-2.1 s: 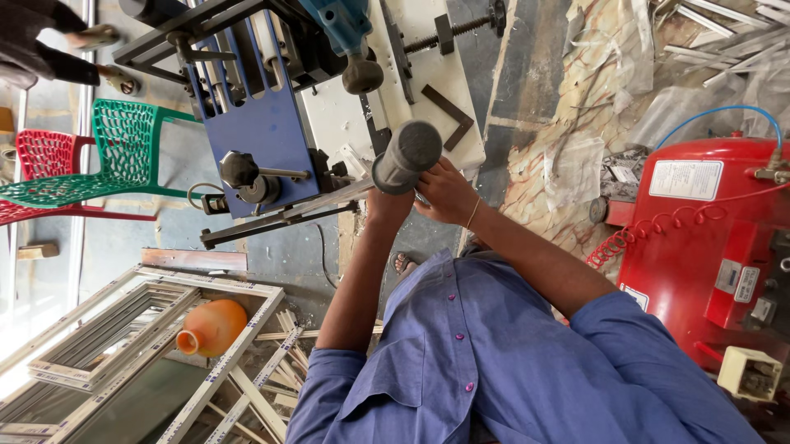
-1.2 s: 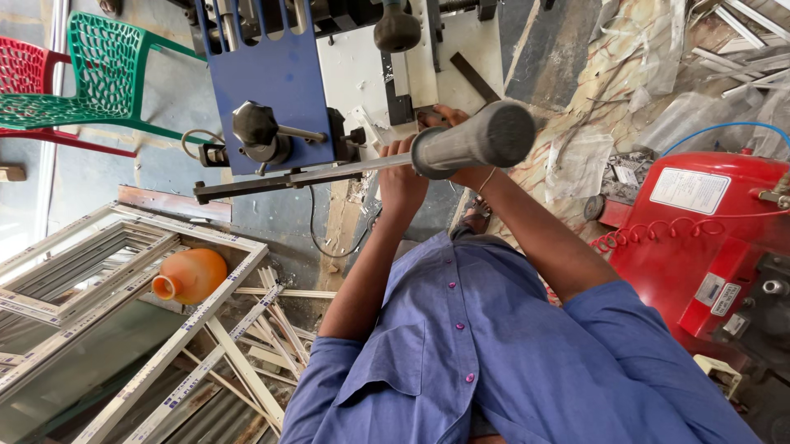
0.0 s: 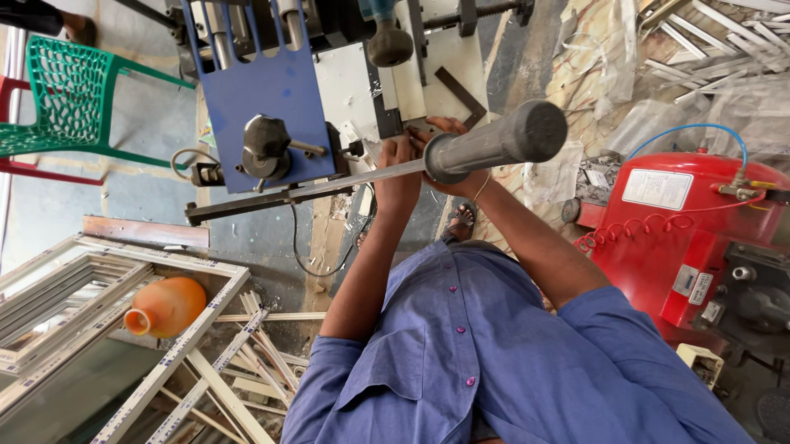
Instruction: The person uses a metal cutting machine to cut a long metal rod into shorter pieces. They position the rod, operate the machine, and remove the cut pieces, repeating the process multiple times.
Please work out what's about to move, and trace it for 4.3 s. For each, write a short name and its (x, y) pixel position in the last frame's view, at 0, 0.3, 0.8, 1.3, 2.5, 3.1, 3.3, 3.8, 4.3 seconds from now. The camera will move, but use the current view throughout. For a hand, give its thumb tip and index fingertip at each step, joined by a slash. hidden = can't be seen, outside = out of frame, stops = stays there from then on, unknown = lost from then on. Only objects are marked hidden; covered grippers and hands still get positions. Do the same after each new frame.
long thin metal rod: hidden (418, 135) (420, 176) (404, 194) (405, 291) (408, 299) (421, 271) (393, 246) (345, 256)
left hand: (413, 154)/(409, 136) (425, 169)/(413, 144) (420, 261)/(415, 256) (401, 303)/(397, 299) (350, 382)/(341, 370) (421, 285)/(419, 277) (436, 254)/(432, 248) (410, 222)/(405, 216) (358, 234)/(354, 230)
right hand: (416, 167)/(412, 139) (458, 121)/(464, 105) (427, 130)/(429, 112) (398, 148)/(404, 111) (419, 278)/(412, 271) (458, 241)/(447, 237) (470, 210)/(459, 209) (443, 179)/(432, 180) (385, 205)/(382, 192)

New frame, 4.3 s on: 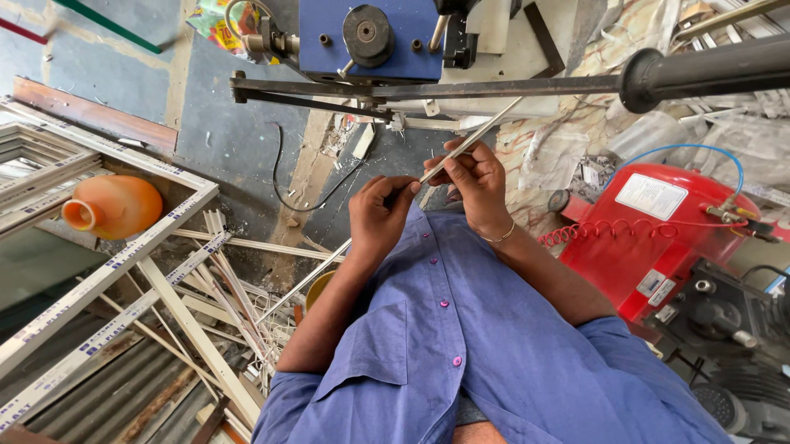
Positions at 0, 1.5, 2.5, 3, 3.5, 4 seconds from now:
long thin metal rod: (393, 207) (418, 205) (433, 199) (502, 159) (421, 184) (435, 186)
left hand: (417, 185)/(413, 180) (412, 201)/(418, 203) (427, 208)/(424, 199) (400, 200)/(400, 196) (406, 196)/(411, 171) (281, 161)/(299, 152)
right hand: (450, 160)/(449, 145) (446, 182)/(440, 174) (464, 175)/(457, 172) (545, 145)/(539, 136) (430, 196)/(428, 185) (452, 198)/(459, 178)

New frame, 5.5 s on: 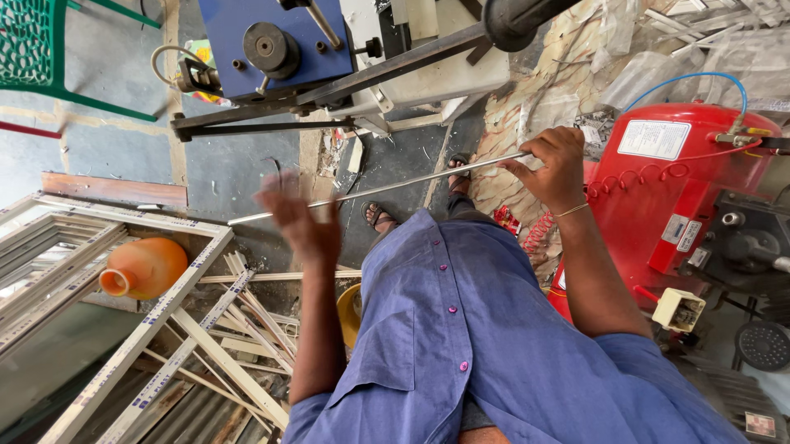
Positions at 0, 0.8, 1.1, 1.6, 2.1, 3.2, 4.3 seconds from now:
long thin metal rod: (389, 187) (370, 188) (364, 192) (411, 194) (428, 188) (453, 177) (449, 177)
left hand: (340, 191)/(298, 170) (399, 185)/(389, 186) (397, 190)/(388, 190) (414, 197)/(415, 192) (414, 197)/(415, 190) (432, 190)/(428, 189) (424, 188)/(422, 185)
right hand: (496, 166)/(524, 156) (485, 165)/(516, 158) (481, 175)/(507, 168) (435, 195)/(445, 192) (432, 192)/(447, 186) (444, 181)/(452, 177) (441, 183)/(449, 179)

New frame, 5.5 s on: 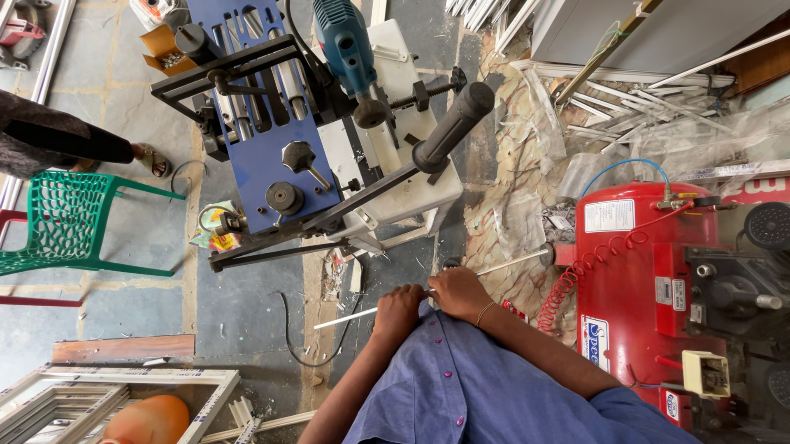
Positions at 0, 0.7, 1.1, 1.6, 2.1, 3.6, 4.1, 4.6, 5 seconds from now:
long thin metal rod: (431, 291) (427, 291) (420, 291) (420, 293) (442, 275) (437, 282) (441, 288) (439, 283) (437, 280)
left hand: (424, 296)/(416, 296) (425, 295)/(417, 295) (417, 293)/(415, 291) (417, 294)/(416, 292) (411, 293)/(400, 297) (413, 297)/(400, 303) (415, 305)/(398, 316) (414, 293)/(400, 299) (414, 292)/(402, 304)
right hand: (429, 294)/(437, 289) (433, 292)/(441, 289) (429, 291)/(438, 290) (430, 294)/(437, 293) (449, 278)/(461, 270) (423, 289)/(434, 284) (423, 299)/(440, 294) (423, 289)/(434, 284) (421, 288)/(429, 286)

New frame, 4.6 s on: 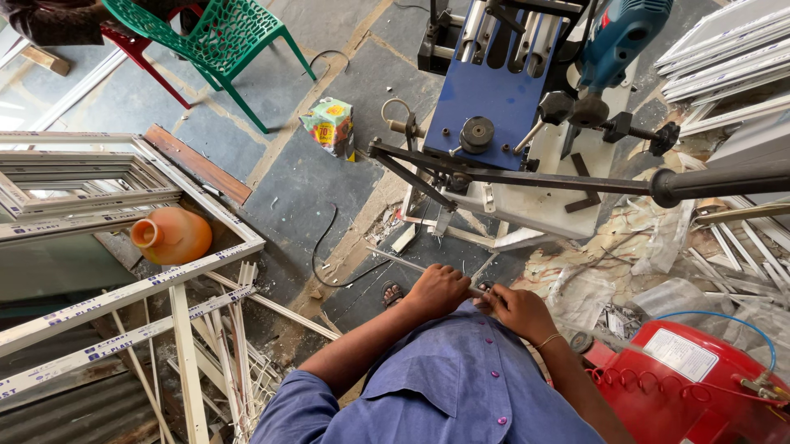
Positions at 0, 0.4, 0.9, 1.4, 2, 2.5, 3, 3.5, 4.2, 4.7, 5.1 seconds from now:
long thin metal rod: (504, 302) (504, 298) (499, 310) (527, 317) (417, 284) (426, 275) (436, 279) (474, 268) (513, 246) (507, 253) (521, 227)
left hand: (476, 295)/(458, 290) (477, 293)/(457, 295) (460, 303)/(451, 284) (406, 302)/(396, 305) (327, 352)/(316, 375) (351, 356)/(350, 379) (370, 365)/(374, 374) (450, 345)/(434, 358) (526, 242)/(517, 260) (527, 219)/(521, 242) (466, 270)/(466, 275)
right hand: (486, 297)/(496, 299) (485, 295)/(493, 298) (483, 312)/(493, 310) (650, 296)/(708, 310) (483, 227)/(511, 211) (488, 204)/(495, 209) (492, 208)/(511, 197) (501, 208)/(516, 202) (536, 253)/(536, 258) (503, 286)/(503, 280) (518, 240)/(530, 232)

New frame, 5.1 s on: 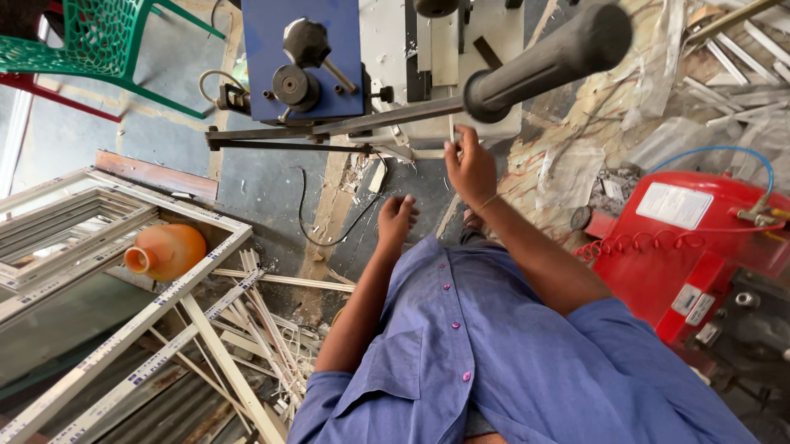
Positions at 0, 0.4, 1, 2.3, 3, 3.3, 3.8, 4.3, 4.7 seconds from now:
long thin metal rod: (452, 126) (436, 127) (433, 125) (433, 125) (433, 125) (433, 125) (433, 125) hidden hidden
short flat white metal piece: (397, 133) (397, 133) (392, 140) (442, 169) (438, 162) (434, 147) stops
left hand: (411, 192)/(415, 197) (364, 255)/(358, 256) (336, 244)/(332, 238) (433, 141)/(424, 136) (439, 128)/(426, 132) (438, 130)/(418, 117) (438, 128)/(418, 138) stops
right hand: (447, 143)/(456, 129) (424, 144)/(437, 133) (390, 155)/(398, 151) (444, 194)/(453, 199) (434, 181)/(443, 179) (426, 167)/(439, 168) (426, 168)/(439, 168) (432, 157)/(443, 155) (437, 155)/(434, 154)

